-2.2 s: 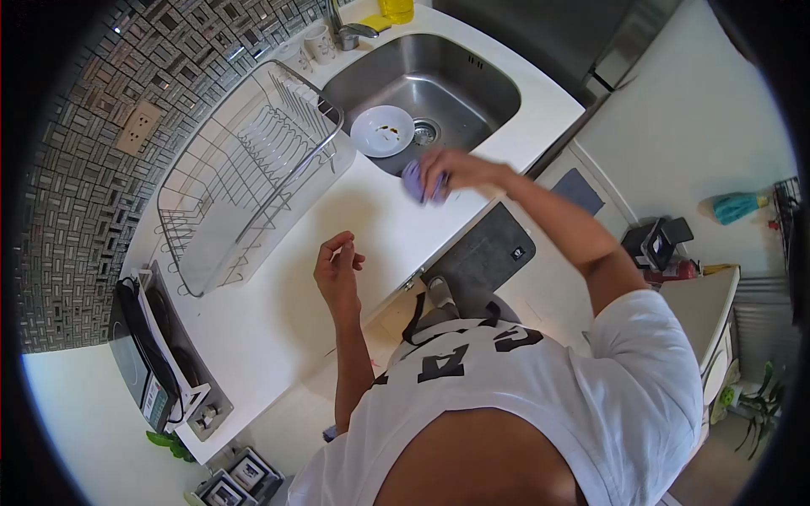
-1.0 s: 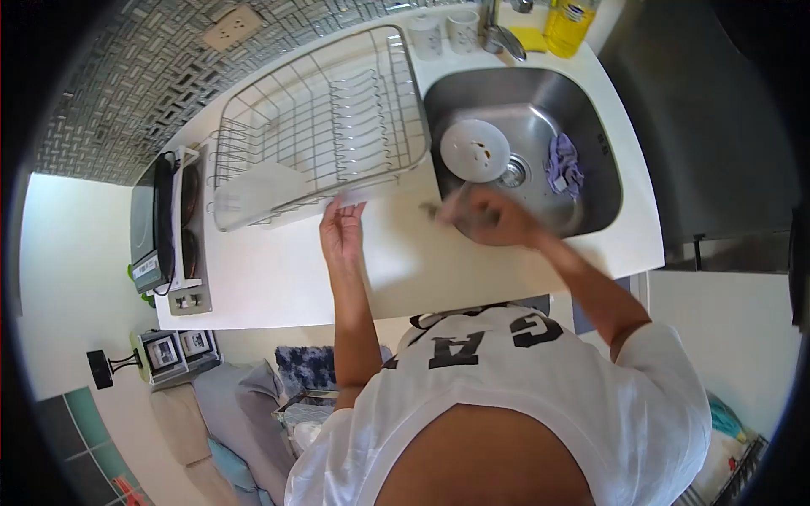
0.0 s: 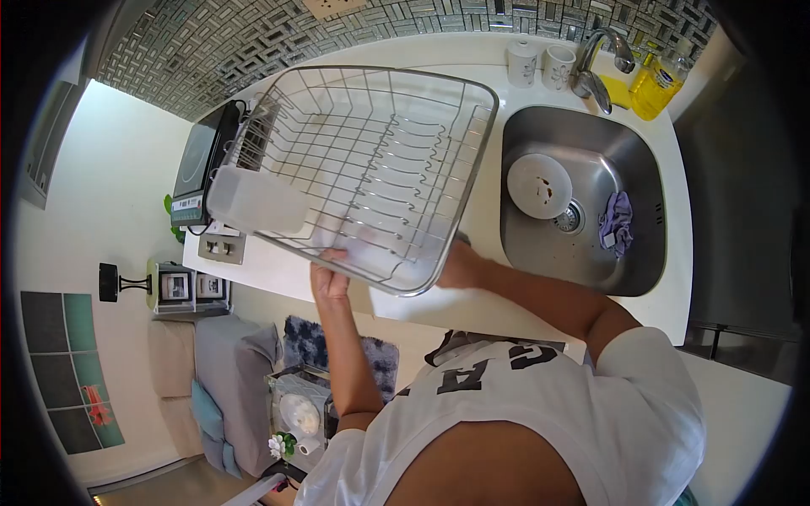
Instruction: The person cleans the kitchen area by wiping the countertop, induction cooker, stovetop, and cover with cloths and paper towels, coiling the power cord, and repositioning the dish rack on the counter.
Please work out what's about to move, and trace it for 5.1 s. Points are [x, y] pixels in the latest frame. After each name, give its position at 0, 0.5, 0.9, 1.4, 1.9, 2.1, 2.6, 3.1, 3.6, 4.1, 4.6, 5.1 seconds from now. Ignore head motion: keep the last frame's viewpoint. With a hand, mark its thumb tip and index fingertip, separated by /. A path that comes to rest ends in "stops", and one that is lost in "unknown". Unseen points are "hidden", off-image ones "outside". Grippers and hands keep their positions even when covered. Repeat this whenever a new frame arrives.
gray cloth: [461, 240] [475, 122] [380, 86] [297, 181] [469, 134] [272, 239] [540, 177] [421, 124] [315, 97] [471, 122] [476, 232] [463, 268]
wire dish rack with utensil holder: [359, 171] [255, 232] [194, 259] [176, 262] [175, 248] [167, 246] [173, 245] [182, 249] [209, 232] [294, 176] [346, 136] [352, 133]
translucent white drip tray: [362, 194] [279, 244] [229, 273] [205, 272] [209, 255] [203, 256] [207, 250] [215, 259] [242, 248] [305, 189] [353, 158] [359, 149]
left hand: [338, 251]/[333, 244] [248, 325]/[247, 318] [199, 342]/[197, 340] [184, 336]/[186, 340] [177, 318]/[176, 311] [175, 324]/[172, 319] [181, 312]/[183, 319] [191, 327]/[190, 317] [209, 329]/[204, 313] [262, 261]/[262, 250] [338, 226]/[341, 208] [354, 206]/[356, 207]
right hand: [412, 263]/[400, 240] [458, 118]/[472, 105] [342, 96]/[348, 85] [271, 206]/[268, 193] [451, 136]/[448, 125] [267, 246]/[262, 248] [537, 159]/[543, 147] [260, 225]/[252, 217] [304, 110]/[305, 93] [448, 132]/[469, 113] [457, 237]/[475, 221] [441, 288]/[440, 277]

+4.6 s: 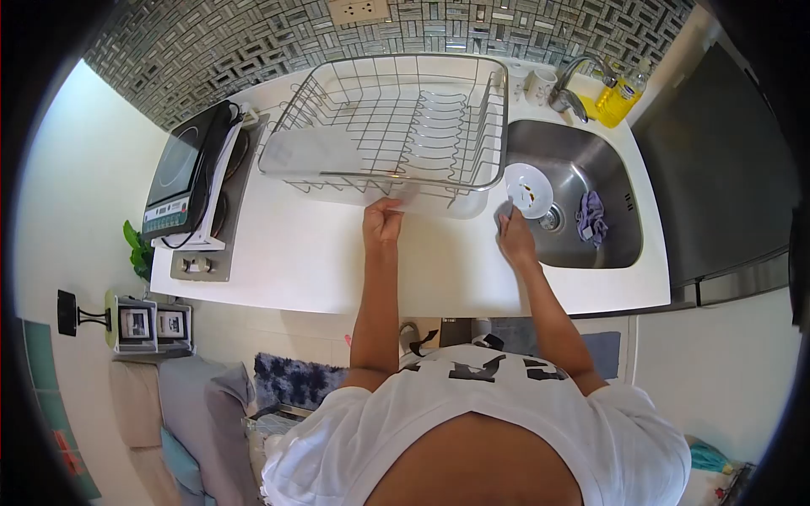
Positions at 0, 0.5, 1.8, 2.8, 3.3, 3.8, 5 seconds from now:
gray cloth: [506, 215] [511, 236] [475, 268] stops
wire dish rack with utensil holder: [390, 129] [388, 133] [483, 138] [543, 132] [546, 130] [511, 135] [426, 146]
translucent white drip tray: [390, 152] [389, 151] [465, 155] [487, 133] [482, 116] [463, 137] [417, 160]
left hand: [393, 201]/[394, 186] [396, 192]/[399, 192] [453, 208]/[456, 191] [491, 171]/[482, 148] [499, 159]/[489, 132] [458, 171]/[442, 150] [343, 184]/[370, 192]
right hand: [502, 211]/[512, 201] [504, 247]/[505, 235] [585, 177]/[573, 166] [623, 222]/[626, 185] [619, 226]/[623, 191] [599, 207]/[600, 173] [511, 163]/[507, 127]

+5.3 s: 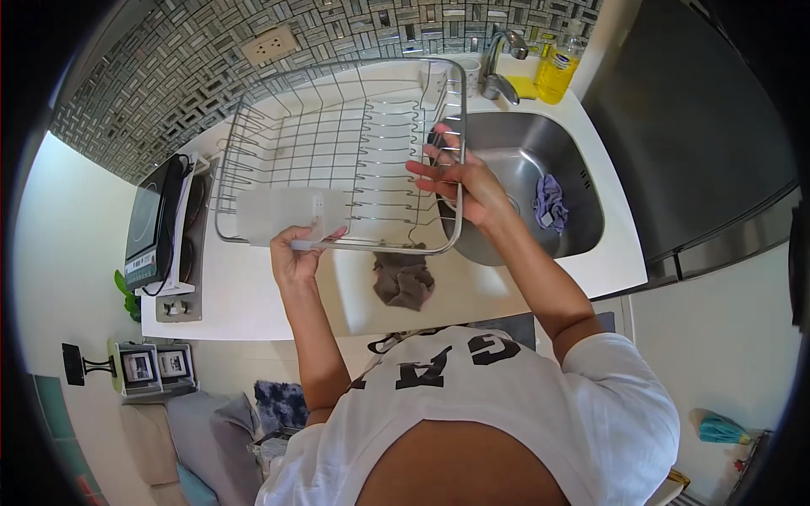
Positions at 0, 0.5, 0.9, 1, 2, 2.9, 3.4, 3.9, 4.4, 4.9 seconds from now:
wire dish rack with utensil holder: [342, 154] [428, 164] [463, 160] [463, 160] [463, 159] [500, 160] [504, 163] [489, 147] [466, 140] [469, 152]
left hand: [303, 222]/[306, 207] [370, 223]/[364, 203] [404, 211]/[393, 187] [407, 212]/[397, 187] [407, 201]/[403, 187] [442, 186]/[437, 165] [447, 188]/[445, 171] [440, 185]/[433, 171] [411, 185]/[404, 175] [439, 185]/[427, 166]
right hand: [443, 169]/[440, 130] [488, 93]/[489, 69] [505, 87]/[488, 68] [507, 86]/[488, 67] [498, 95]/[485, 77] [470, 132]/[475, 130] [483, 143]/[480, 140] [489, 96]/[484, 97] [549, 118]/[547, 123] [588, 123]/[576, 123]

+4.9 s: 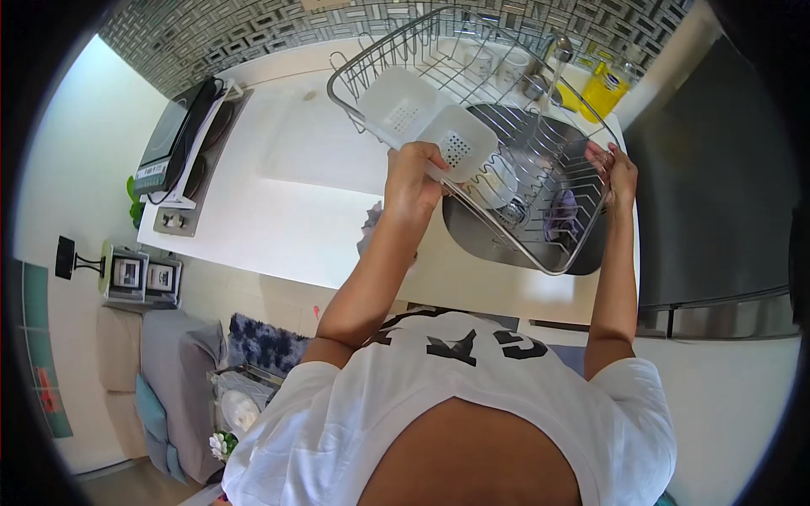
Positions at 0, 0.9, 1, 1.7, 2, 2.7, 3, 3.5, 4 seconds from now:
wire dish rack with utensil holder: [478, 133] [394, 124] [397, 123] [377, 108] [358, 101] [344, 114] [340, 113] [332, 110] [344, 113]
left hand: [437, 155]/[433, 136] [334, 170]/[333, 150] [321, 174]/[325, 152] [305, 149]/[307, 132] [305, 137]/[313, 120] [303, 145]/[312, 142] [293, 144]/[303, 161] [301, 170]/[303, 169] [344, 191]/[343, 184]
right hand: [619, 146]/[607, 142] [561, 91]/[551, 107] [560, 97]/[553, 112] [557, 97]/[554, 107] [554, 99]/[552, 108] [552, 117]/[556, 119] [449, 104]/[441, 105] [467, 62]/[460, 68] [416, 102]/[415, 86]

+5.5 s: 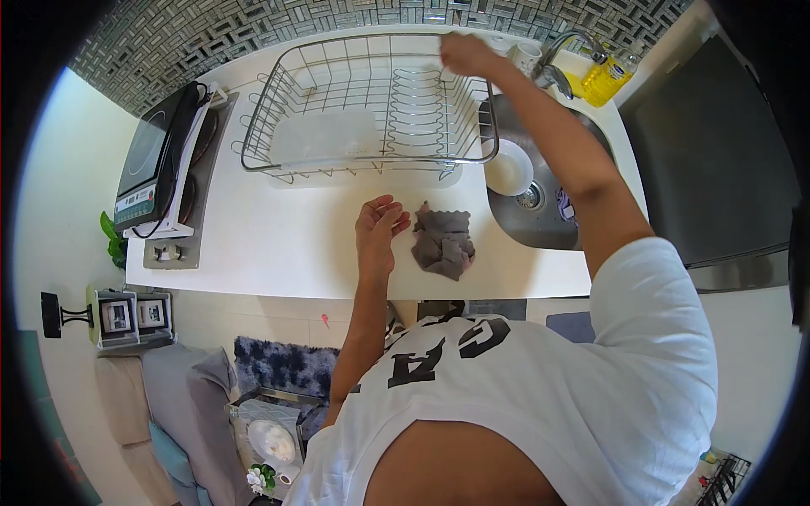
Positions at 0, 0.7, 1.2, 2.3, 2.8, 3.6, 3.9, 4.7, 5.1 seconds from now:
gray cloth: [443, 240] [416, 233] [217, 196] [456, 240] [200, 259] [130, 181] [151, 120] [116, 187] [136, 201]
black induction cooker: [156, 156] [156, 156] [156, 156] [156, 156] [156, 156] [151, 166] [143, 170] [134, 174] [131, 180]
left hand: [396, 205]/[391, 196] [332, 205]/[318, 196] [225, 294]/[214, 288] [275, 288]/[265, 272] [134, 262]/[134, 255] [125, 221]/[127, 220] [121, 224]/[124, 223] [123, 225]/[127, 228] [126, 237]/[127, 226]
right hand: [449, 59]/[448, 55] [405, 267]/[404, 232] [212, 215]/[204, 194] [430, 259]/[441, 232] [198, 284]/[190, 264] [126, 195]/[122, 182] [142, 124]/[142, 117] [111, 201]/[112, 198] [131, 224]/[122, 215]

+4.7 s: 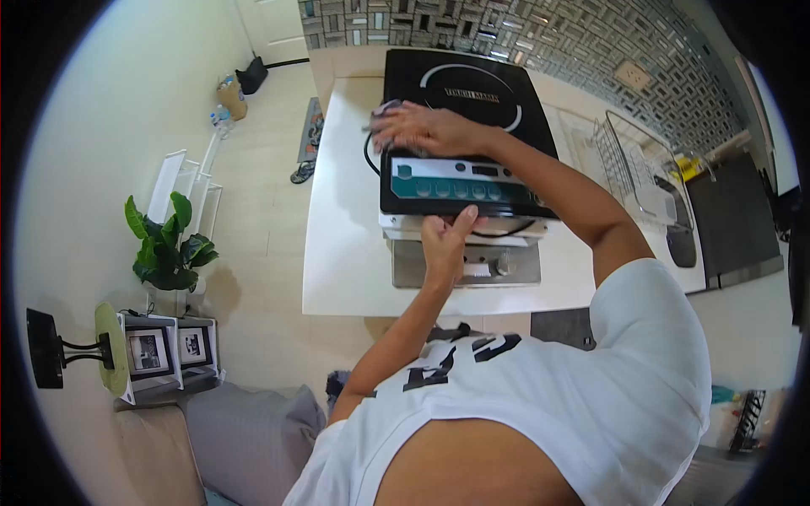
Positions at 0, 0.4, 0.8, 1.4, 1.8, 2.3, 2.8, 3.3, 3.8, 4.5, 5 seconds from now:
gray cloth: [387, 124] [516, 179] [548, 157] [402, 56] [485, 58] [401, 49] [548, 122] [562, 188] [580, 163] [539, 204] [618, 291]
black induction cooker: [466, 129] [471, 136] [477, 133] [484, 129] [486, 132] [480, 130] [488, 143] [481, 147] [487, 149] [518, 165] [545, 194]
left hand: [472, 206]/[469, 213] [470, 228]/[469, 209] [373, 172]/[368, 170] [413, 142]/[399, 137] [410, 144]/[395, 135] [409, 145]/[396, 136] [411, 144]/[398, 138] [418, 140]/[400, 128] [446, 133]/[446, 137] [464, 152]/[465, 151] [529, 227]/[529, 214]
right hand: [400, 145]/[381, 140] [522, 212]/[510, 191] [558, 174]/[554, 154] [393, 72]/[382, 63] [487, 57]/[482, 55] [408, 51]/[404, 46] [545, 131]/[548, 123] [560, 166]/[553, 174] [578, 156]/[575, 163] [526, 242]/[543, 216] [633, 278]/[625, 271]

